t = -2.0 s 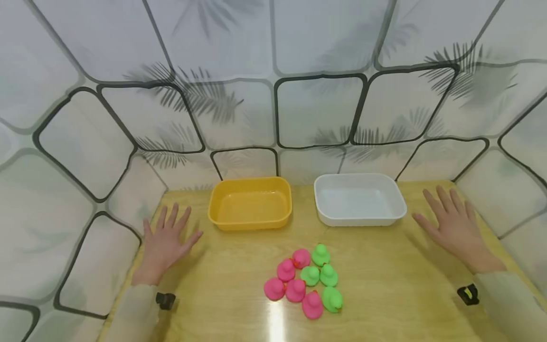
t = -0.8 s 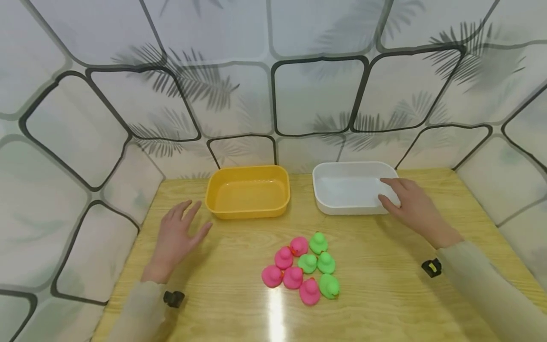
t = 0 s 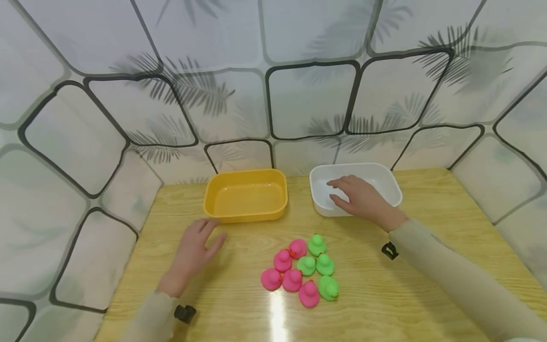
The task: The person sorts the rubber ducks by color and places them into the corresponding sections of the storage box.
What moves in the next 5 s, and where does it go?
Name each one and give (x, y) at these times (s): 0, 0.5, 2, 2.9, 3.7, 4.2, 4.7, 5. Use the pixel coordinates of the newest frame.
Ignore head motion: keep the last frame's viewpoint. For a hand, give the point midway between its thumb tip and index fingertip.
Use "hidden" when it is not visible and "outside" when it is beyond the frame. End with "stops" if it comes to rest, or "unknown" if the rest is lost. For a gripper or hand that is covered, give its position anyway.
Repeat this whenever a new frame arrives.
pink rubber duck: (271, 279) (271, 279) (270, 278) (249, 245) (243, 211) (239, 198) (237, 188) (237, 184)
left hand: (225, 228) (254, 250) (274, 278) (252, 244) (245, 210) (242, 197) (239, 188) (239, 184)
right hand: (331, 192) (306, 189) (285, 189) stops

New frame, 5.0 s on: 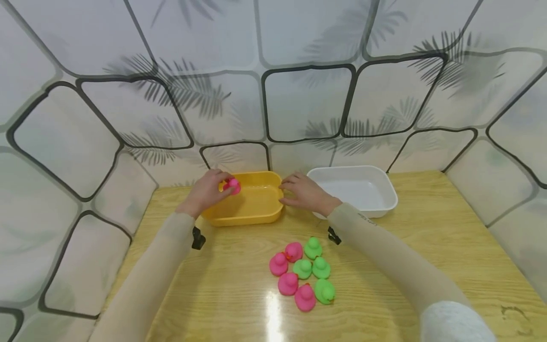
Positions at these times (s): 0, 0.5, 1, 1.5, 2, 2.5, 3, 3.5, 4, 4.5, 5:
pink rubber duck: (232, 186) (231, 186) (256, 189) stops
pink rubber duck: (279, 264) (279, 264) (279, 264) (279, 264) (279, 264) (279, 264) (279, 263) (279, 262) (276, 262) (267, 262) (254, 257)
left hand: (235, 186) (234, 186) (233, 194) (249, 217) (266, 241) (276, 257) (280, 261) (284, 260) (281, 259) (271, 259) (257, 253)

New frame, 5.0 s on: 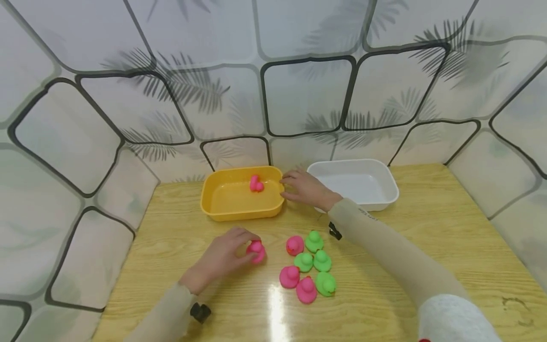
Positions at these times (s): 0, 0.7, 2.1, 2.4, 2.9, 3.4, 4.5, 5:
pink rubber duck: (256, 252) (240, 232) (228, 192) (225, 188) (224, 185) (226, 188) (241, 205) (241, 205)
left hand: (258, 248) (242, 229) (231, 189) (228, 185) (227, 181) (227, 180) (244, 209) (265, 234)

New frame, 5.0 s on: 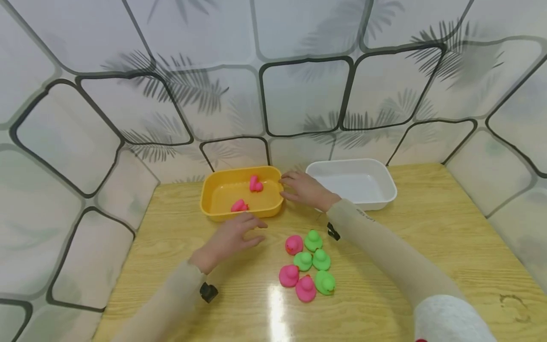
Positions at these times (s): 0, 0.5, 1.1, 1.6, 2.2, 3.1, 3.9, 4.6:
pink rubber duck: (289, 276) (289, 276) (289, 276) (290, 275) (286, 276) (267, 248) (247, 214) (231, 194)
left hand: (265, 233) (278, 251) (289, 270) (293, 273) (290, 273) (272, 245) (249, 213) (235, 194)

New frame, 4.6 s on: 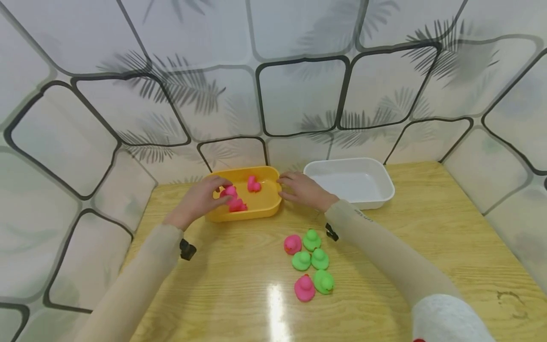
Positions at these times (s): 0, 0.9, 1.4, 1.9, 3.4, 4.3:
pink rubber duck: (229, 194) (221, 180) (219, 178) (241, 192) stops
left hand: (233, 194) (224, 177) (223, 175) (222, 179) (260, 231) (298, 274)

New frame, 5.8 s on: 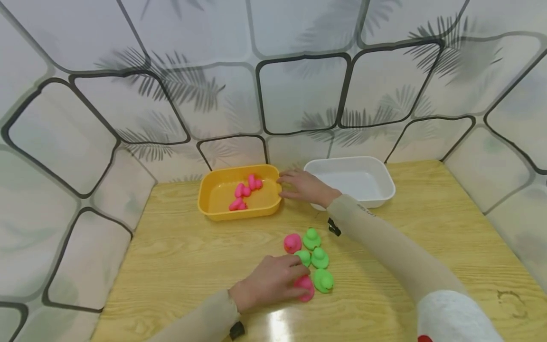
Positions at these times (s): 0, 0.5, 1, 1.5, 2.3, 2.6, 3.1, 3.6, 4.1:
pink rubber duck: (304, 289) (301, 287) (287, 269) (270, 238) (247, 205) (235, 195) (219, 185) (212, 179) (210, 176)
left hand: (308, 285) (304, 284) (290, 264) (274, 235) (249, 202) (237, 194) (221, 184) (215, 176) (213, 174)

